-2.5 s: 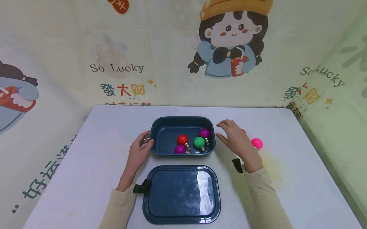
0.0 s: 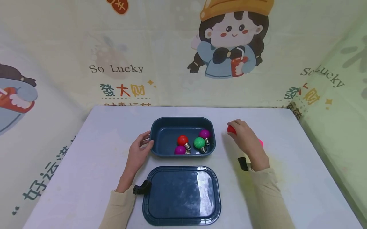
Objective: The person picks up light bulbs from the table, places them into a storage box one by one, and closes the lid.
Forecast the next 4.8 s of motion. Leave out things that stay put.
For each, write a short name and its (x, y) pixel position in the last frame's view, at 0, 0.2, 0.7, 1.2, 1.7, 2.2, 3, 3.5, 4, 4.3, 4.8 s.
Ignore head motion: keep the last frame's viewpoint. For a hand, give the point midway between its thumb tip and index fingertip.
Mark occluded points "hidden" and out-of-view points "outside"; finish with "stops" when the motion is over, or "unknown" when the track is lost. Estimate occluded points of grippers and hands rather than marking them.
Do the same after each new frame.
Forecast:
red light bulb: (232, 130) (227, 129) (216, 128) (206, 126) (196, 128) (190, 130) (188, 132) stops
right hand: (230, 131) (224, 130) (213, 129) (203, 127) (192, 129) (187, 132) (185, 133) (185, 132) (187, 132) (192, 131) (203, 129)

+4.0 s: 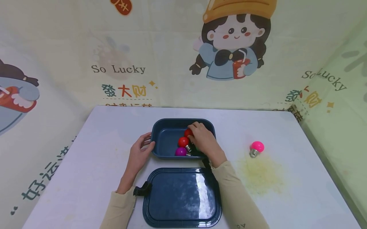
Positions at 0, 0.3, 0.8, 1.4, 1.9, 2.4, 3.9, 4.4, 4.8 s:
pink light bulb: (257, 148) (257, 148) (257, 148) (257, 148) (257, 148) (257, 148) (252, 144) (243, 139) (233, 136)
right hand: (188, 133) (193, 132) (204, 131) (221, 134) (237, 137) (248, 139) (250, 143) (241, 138) (231, 134)

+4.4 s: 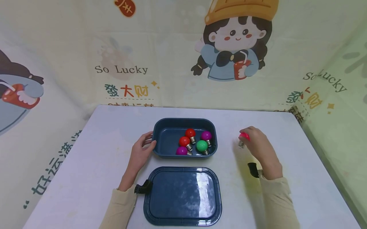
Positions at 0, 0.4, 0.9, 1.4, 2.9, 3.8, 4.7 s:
pink light bulb: (244, 139) (234, 136) (223, 132) (211, 132) (182, 137) (172, 141) (169, 144)
right hand: (242, 138) (232, 135) (220, 131) (208, 131) (178, 136) (167, 141) (165, 143)

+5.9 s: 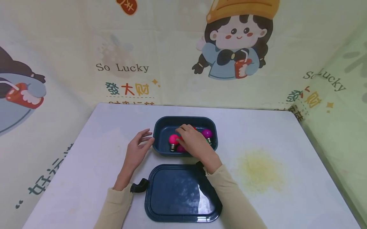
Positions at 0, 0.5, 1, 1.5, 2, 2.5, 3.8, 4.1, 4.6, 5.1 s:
dark blue box lid: (183, 193) (183, 193) (183, 193) (183, 193) (183, 193) (183, 193) (186, 187) (186, 186) (187, 183) (187, 181)
left hand: (150, 135) (146, 137) (145, 145) (145, 155) (148, 164) (151, 172) stops
right hand: (175, 138) (194, 140) (210, 145) (223, 151) (220, 165) (216, 173) (217, 169) (219, 167) (218, 164) (222, 169)

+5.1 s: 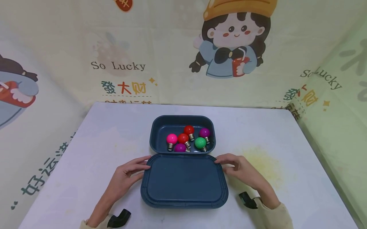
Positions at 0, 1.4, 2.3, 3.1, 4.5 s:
dark blue box lid: (184, 181) (183, 161) (182, 140) (182, 132) (183, 133)
left hand: (147, 173) (142, 159) (143, 145) (147, 134) (150, 130)
right hand: (219, 168) (221, 164) (219, 150) (214, 132) (213, 131)

